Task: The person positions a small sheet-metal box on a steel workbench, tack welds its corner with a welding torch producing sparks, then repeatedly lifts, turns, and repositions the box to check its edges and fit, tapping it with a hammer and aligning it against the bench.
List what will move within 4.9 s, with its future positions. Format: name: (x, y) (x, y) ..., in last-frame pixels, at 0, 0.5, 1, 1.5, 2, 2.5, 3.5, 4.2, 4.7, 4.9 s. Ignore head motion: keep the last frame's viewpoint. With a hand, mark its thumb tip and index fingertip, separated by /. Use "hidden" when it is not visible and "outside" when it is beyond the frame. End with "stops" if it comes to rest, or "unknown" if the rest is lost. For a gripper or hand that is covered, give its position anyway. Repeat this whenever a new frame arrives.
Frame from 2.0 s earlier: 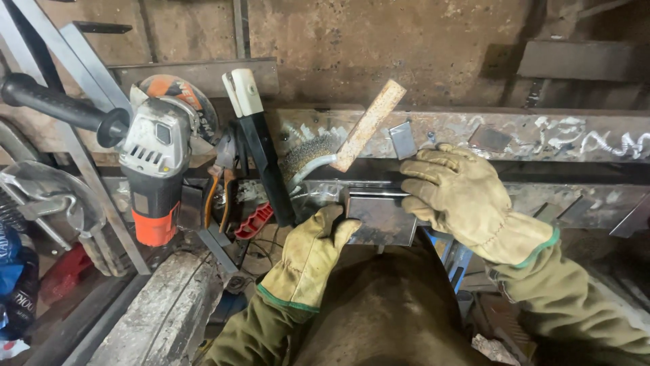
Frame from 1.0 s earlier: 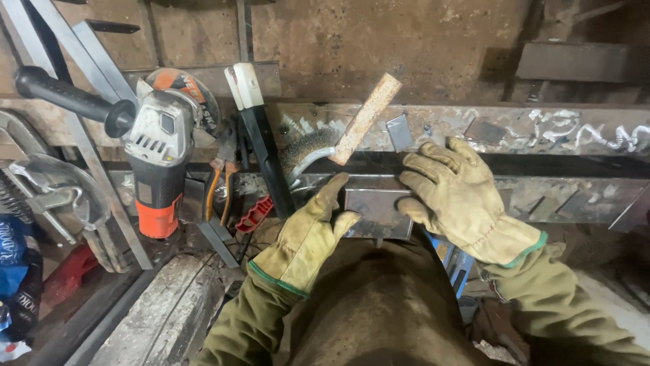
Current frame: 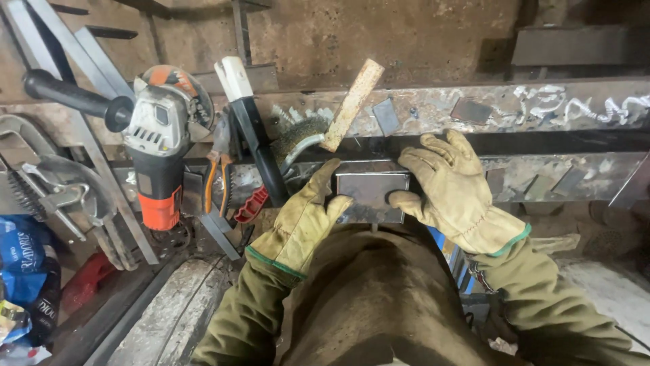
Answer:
black and white welding electrode holder: (254, 130) (254, 130) (254, 130) (254, 130) (262, 115) (268, 177) (327, 215) (332, 212) (342, 218) (352, 220)
left hand: (348, 203)/(334, 162) (348, 198)/(341, 164) (348, 194)/(342, 164) (304, 183)/(286, 184) (303, 142)/(279, 161) (299, 208)/(281, 200) (332, 233)/(312, 213) (335, 231)/(319, 212) (339, 236)/(321, 213) (346, 238)/(328, 212)
right hand: (394, 203)/(403, 159) (388, 194)/(403, 153) (379, 178)/(381, 180) (382, 173)/(388, 168) (368, 205)/(389, 157) (371, 200)/(383, 152) (377, 204)/(388, 159) (378, 204)/(393, 153) (396, 208)/(391, 143) (394, 211)/(389, 148)

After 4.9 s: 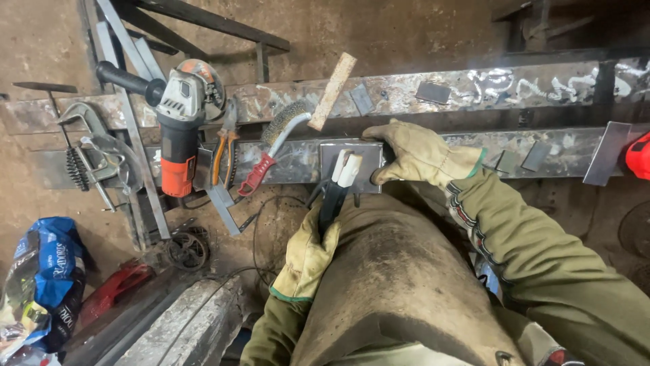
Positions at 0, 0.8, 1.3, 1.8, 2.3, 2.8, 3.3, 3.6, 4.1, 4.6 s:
black and white welding electrode holder: (336, 193) (348, 186) (347, 186) (349, 186) (348, 188) (344, 183) (343, 182) (343, 183) (277, 141) (278, 108)
left hand: (336, 224)/(319, 199) (346, 219)/(332, 196) (345, 219)/(332, 196) (346, 219)/(330, 194) (346, 217)/(341, 200) (344, 215)/(332, 192) (345, 216)/(328, 196) (343, 216)/(324, 196) (295, 173)/(274, 156) (294, 135)/(273, 143)
right hand: (375, 186)/(367, 132) (375, 188)/(368, 125) (374, 189)/(365, 123) (374, 189)/(365, 125) (374, 187)/(368, 126) (378, 172)/(371, 129) (377, 168)/(369, 137) (379, 183)/(369, 127) (379, 185)/(373, 125) (371, 192)/(373, 128)

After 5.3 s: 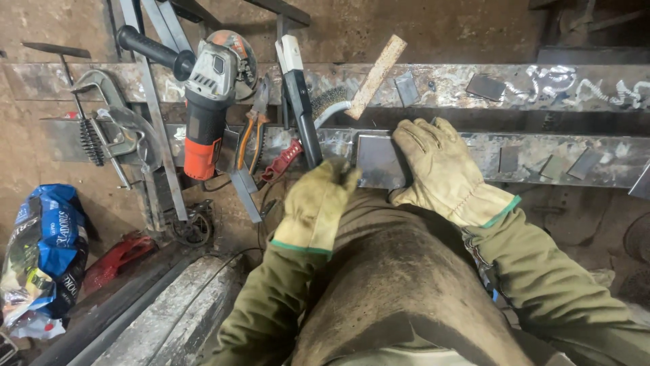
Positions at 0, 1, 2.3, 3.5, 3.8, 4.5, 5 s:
small sheet-metal box: (383, 162) (383, 163) (380, 166) (393, 148) (404, 129) (411, 102) (409, 126)
left hand: (349, 174)/(331, 194) (358, 162)/(343, 162) (357, 186)/(363, 184) (335, 192)/(361, 188) (343, 223)/(369, 214) (344, 247)/(364, 238) (350, 225)/(363, 215)
right hand: (393, 201)/(401, 132) (396, 200)/(399, 135) (394, 203)/(396, 140) (404, 199)/(406, 132) (413, 100)/(396, 109) (424, 73)/(401, 78) (434, 164)/(413, 108)

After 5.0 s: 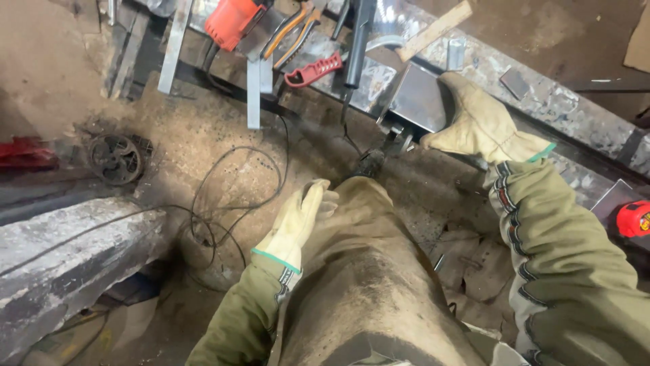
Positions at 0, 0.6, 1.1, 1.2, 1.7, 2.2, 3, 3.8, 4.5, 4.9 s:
small sheet-metal box: (419, 99) (426, 108) (417, 166) (408, 174) (394, 198) (378, 206) (374, 193) (373, 217) (373, 248) (376, 247)
left hand: (316, 184)/(328, 185) (329, 170)/(335, 167) (363, 189)/(365, 159) (371, 197)/(373, 166) (362, 211)/(367, 183) (346, 224)/(350, 201) (338, 209)/(348, 197) (346, 242)/(350, 218) (358, 268)/(357, 235) (361, 264)/(351, 241)
right hand: (427, 144)/(429, 84) (440, 153)/(443, 81) (446, 186)/(414, 162) (437, 189)/(408, 176) (440, 219)/(389, 199) (424, 214)/(401, 206) (409, 199)/(401, 189) (398, 215)/(391, 210) (380, 223)/(385, 205) (380, 226)/(386, 211)

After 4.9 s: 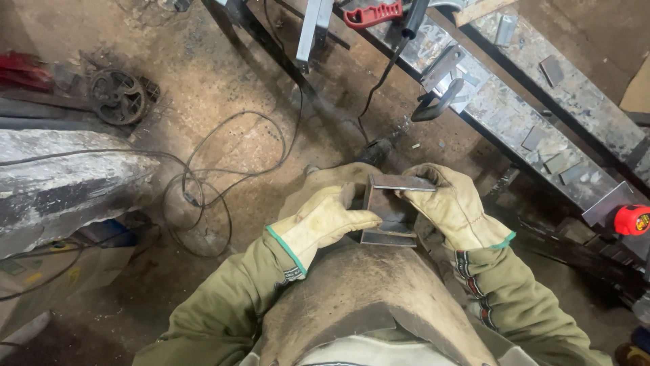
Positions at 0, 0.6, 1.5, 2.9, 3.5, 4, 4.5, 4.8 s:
small sheet-metal box: (392, 209) (392, 209) (409, 229) (388, 200) (391, 203) (408, 236) (404, 240) (401, 238)
left hand: (377, 221)/(365, 204) (377, 222)/(360, 205) (368, 230)/(380, 192) (371, 210)/(369, 189) (380, 211)/(388, 171) (375, 255)/(373, 205) (372, 257)/(372, 214) (373, 258)/(370, 215)
right hand: (402, 188)/(408, 177) (402, 188)/(407, 179) (410, 240)/(411, 209) (383, 183)/(379, 178) (396, 183)/(389, 173) (418, 223)/(401, 216) (410, 237)/(402, 227) (420, 228)/(399, 223)

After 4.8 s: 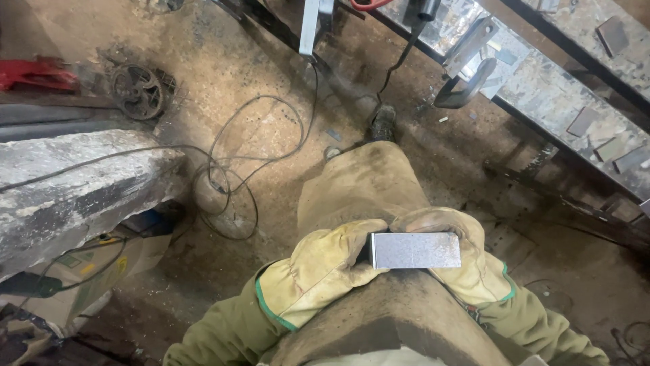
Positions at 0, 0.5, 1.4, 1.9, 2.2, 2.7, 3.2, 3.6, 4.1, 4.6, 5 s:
small sheet-metal box: (414, 250) (412, 245) (409, 252) (392, 241) (362, 213) (351, 196) (364, 172) (368, 188) (390, 206) (401, 180) (405, 209)
left hand: (384, 270)/(380, 224) (382, 267)/(377, 219) (357, 287)/(380, 227) (374, 261)/(378, 211) (315, 181)/(348, 172) (327, 235)/(333, 160) (341, 172)/(343, 137) (333, 199)/(343, 141) (342, 216)/(353, 149) (353, 217)/(347, 139) (342, 189)/(348, 145)
right hand: (434, 242)/(412, 232) (436, 249)/(412, 234) (428, 301)/(411, 266) (408, 282)/(390, 246) (389, 284)/(381, 240) (446, 223)/(452, 170) (404, 177)/(393, 139) (396, 198)/(399, 145) (427, 270)/(408, 157) (430, 208)/(418, 142) (429, 213)/(435, 142)

